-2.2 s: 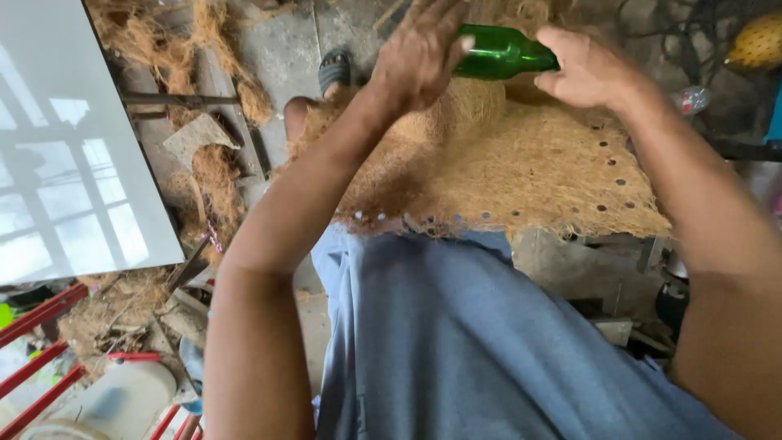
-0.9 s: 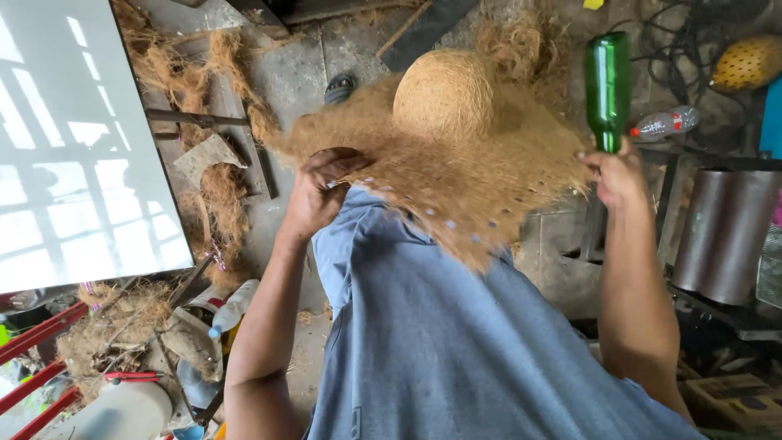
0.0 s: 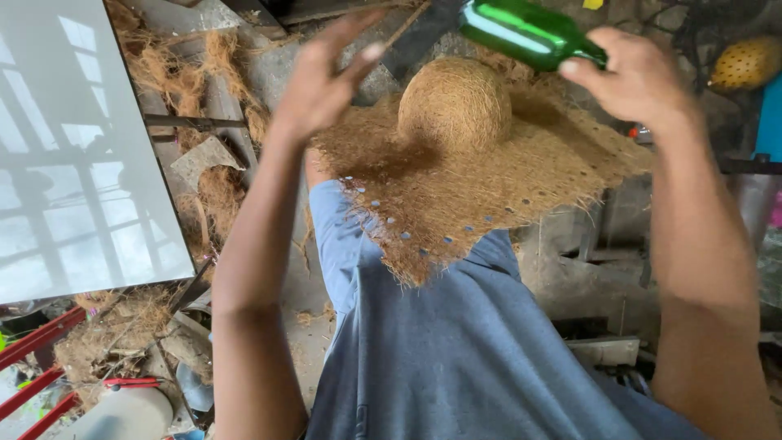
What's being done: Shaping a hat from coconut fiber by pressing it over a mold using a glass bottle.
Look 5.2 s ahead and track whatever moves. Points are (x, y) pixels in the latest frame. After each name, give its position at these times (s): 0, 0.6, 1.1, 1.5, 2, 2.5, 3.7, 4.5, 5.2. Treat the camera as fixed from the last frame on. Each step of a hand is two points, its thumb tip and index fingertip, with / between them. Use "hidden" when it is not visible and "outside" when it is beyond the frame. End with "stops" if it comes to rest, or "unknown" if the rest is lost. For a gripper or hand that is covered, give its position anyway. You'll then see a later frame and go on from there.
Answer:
green glass bottle: (530, 33) (547, 41) (486, 45) (482, 120) (526, 113) (613, 83) (484, 60) (479, 102) (531, 96)
left hand: (380, 47)/(380, 10) (441, 88)/(462, 47) (442, 2)/(445, 1) (440, 153)/(457, 108) (492, 290)/(499, 214) (394, 222)/(421, 205) unknown
right hand: (569, 65)/(578, 55) (583, 73)/(587, 80) (524, 61)/(532, 45) (525, 142)/(522, 115) (569, 148)/(578, 132) (626, 135)/(633, 117) (521, 70)/(526, 51) (546, 117)/(538, 101) (572, 130)/(590, 119)

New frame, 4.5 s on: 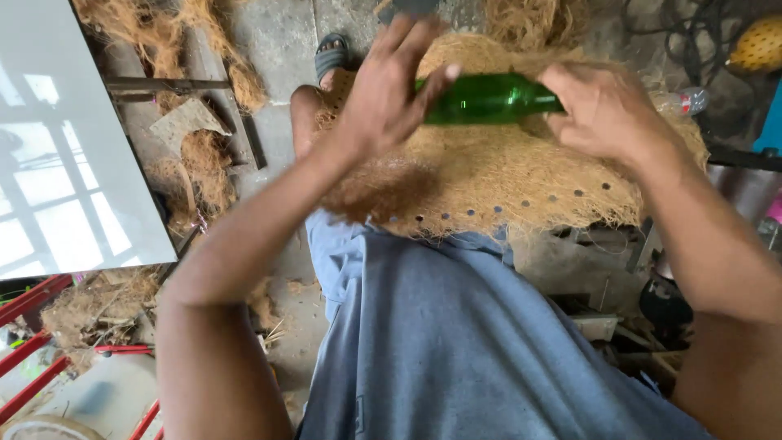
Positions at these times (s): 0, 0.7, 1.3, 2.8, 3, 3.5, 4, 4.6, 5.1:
green glass bottle: (486, 99) (542, 91) (592, 95) (496, 41) (506, 57) (465, 159) (502, 47) (557, 102) (678, 90)
coconut fiber hat: (467, 134) (460, 130) (465, 126) (462, 127) (462, 127) (468, 115) (469, 133) stops
left hand: (451, 71)/(443, 46) (482, 228)/(509, 205) (405, 253)/(436, 218) unknown
right hand: (557, 116)/(550, 98) (583, 133)/(602, 122) (588, 163)/(598, 133) (533, 60)/(540, 49) (537, 76)/(545, 64) (524, 181)/(520, 160) (564, 91)/(567, 71) (591, 147)/(616, 129) (644, 158)/(662, 135)

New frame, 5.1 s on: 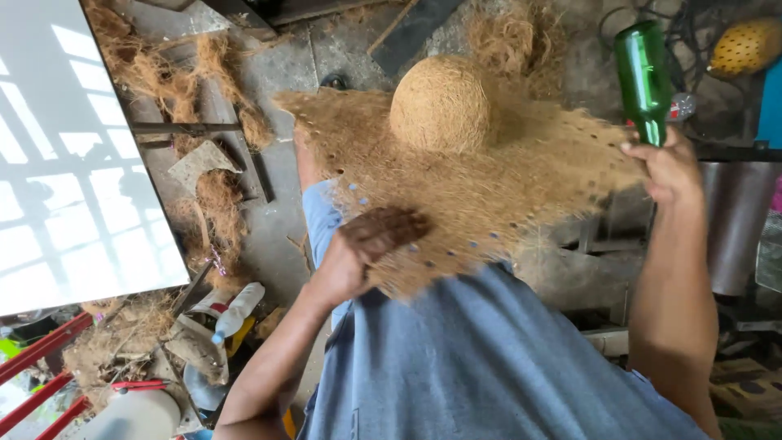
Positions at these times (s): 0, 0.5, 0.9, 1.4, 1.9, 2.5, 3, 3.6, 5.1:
green glass bottle: (643, 81) (628, 116) (621, 110) (661, 28) (459, 45) (439, 140) (468, 138) (629, 61) (459, 49)
coconut fiber hat: (445, 130) (449, 129) (437, 131) (437, 104) (437, 104) (437, 104) (437, 104) (434, 131) (435, 134)
left hand: (398, 260)/(425, 231) (322, 237)/(351, 187) (468, 102)/(465, 45) (432, 12)/outside (444, 2)/(443, 49) (419, 182)/(428, 144) (434, 157)/(442, 109) (436, 251)/(457, 221) outside/(430, 2)
right hand: (622, 147)/(636, 123) (626, 181)/(636, 155) (627, 177)/(641, 150) (658, 91)/(677, 74) (516, 72)/(513, 49) (512, 168)/(506, 145) (524, 153)/(521, 131) (625, 125)/(638, 116) (496, 63)/(510, 64)

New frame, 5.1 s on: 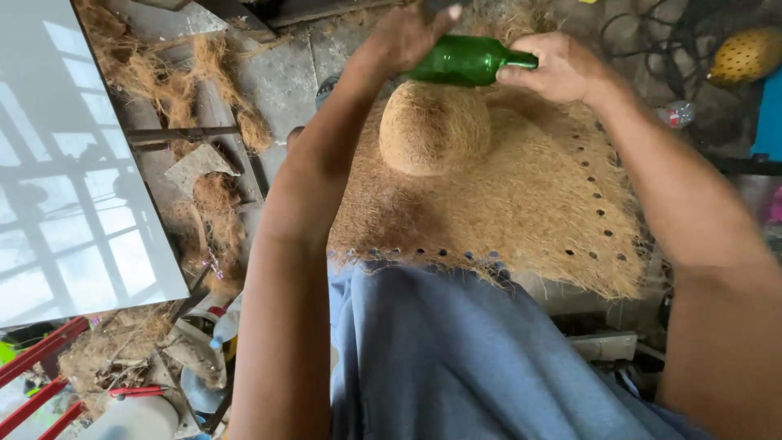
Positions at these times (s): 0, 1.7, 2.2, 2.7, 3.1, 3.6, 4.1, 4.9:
green glass bottle: (467, 61) (473, 70) (457, 175) (503, 57) (464, 64) (505, 66) (486, 49) (488, 110)
coconut fiber hat: (435, 147) (435, 147) (447, 137) (447, 142) (444, 143) (459, 138) stops
left hand: (462, 6)/(438, 12) (450, 35)/(437, 58) (453, 271)/(455, 216) (418, 242)/(441, 220) (368, 251)/(393, 212) (471, 35)/(439, 1) (420, 30)/(407, 5) (441, 124)/(456, 115)
right hand: (503, 76)/(518, 77) (513, 91)/(514, 71) (518, 194)/(513, 169) (546, 80)/(555, 84) (509, 81)/(499, 36) (544, 87)/(535, 45) (530, 77)/(522, 29) (533, 137)/(527, 116)

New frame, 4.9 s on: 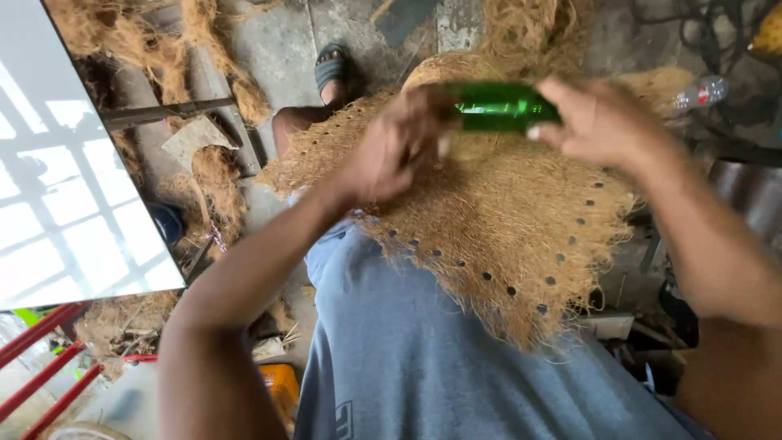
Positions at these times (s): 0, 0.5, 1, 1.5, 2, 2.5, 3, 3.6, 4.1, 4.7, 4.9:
green glass bottle: (491, 108) (509, 116) (631, 95) (605, 24) (475, 57) (453, 168) (600, 105) (644, 64) (567, 130) (542, 127) (608, 120)
coconut fiber hat: (464, 144) (443, 141) (455, 130) (456, 137) (456, 137) (452, 130) (457, 131) (453, 95) (261, 90) (65, 193) (88, 179)
left hand: (437, 127)/(454, 118) (456, 292)/(481, 277) (330, 265)/(352, 246) (248, 192)/(296, 169) (467, 2)/outside (421, 233)/(442, 198) (458, 109)/(443, 51) (457, 126)/(415, 18) (360, 197)/(196, 151) (175, 228)/outside (211, 204)/(8, 248)
right hand: (541, 134)/(536, 109) (569, 155)/(575, 129) (625, 154)/(637, 130) (627, 84)/(653, 32) (519, 74)/(531, 59) (526, 181)/(514, 160) (615, 171)/(610, 182) (645, 148)/(628, 124) (546, 251)/(528, 189) (500, 236)/(499, 207) (508, 218)/(520, 159)

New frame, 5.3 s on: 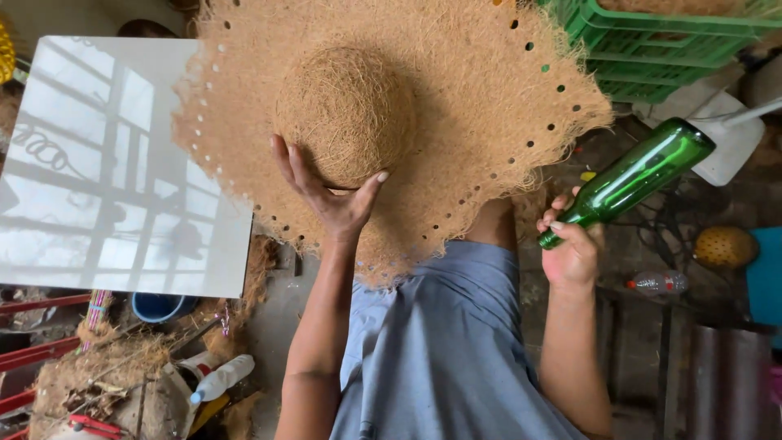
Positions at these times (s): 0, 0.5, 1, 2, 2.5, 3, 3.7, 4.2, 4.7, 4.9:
green glass bottle: (633, 177) (622, 180) (608, 177) (510, 173) (452, 187) (391, 245) stops
coconut fiber hat: (347, 117) (367, 114) (340, 109) (146, 198) (136, 242) stops
left hand: (389, 170)/(288, 145) (386, 162)/(287, 135) (372, 150)/(278, 127) (179, 200)/(125, 214) (293, 275)/(283, 286) (316, 268)/(316, 275) (326, 268)/(325, 277) (287, 284)/(290, 284) (312, 279)/(312, 280) (310, 281)/(311, 281)
right hand: (554, 228)/(576, 187) (546, 227)/(568, 193) (543, 222)/(558, 194) (490, 226)/(490, 210) (445, 238)/(445, 221) (397, 276)/(401, 265) (396, 271)/(401, 260) stops

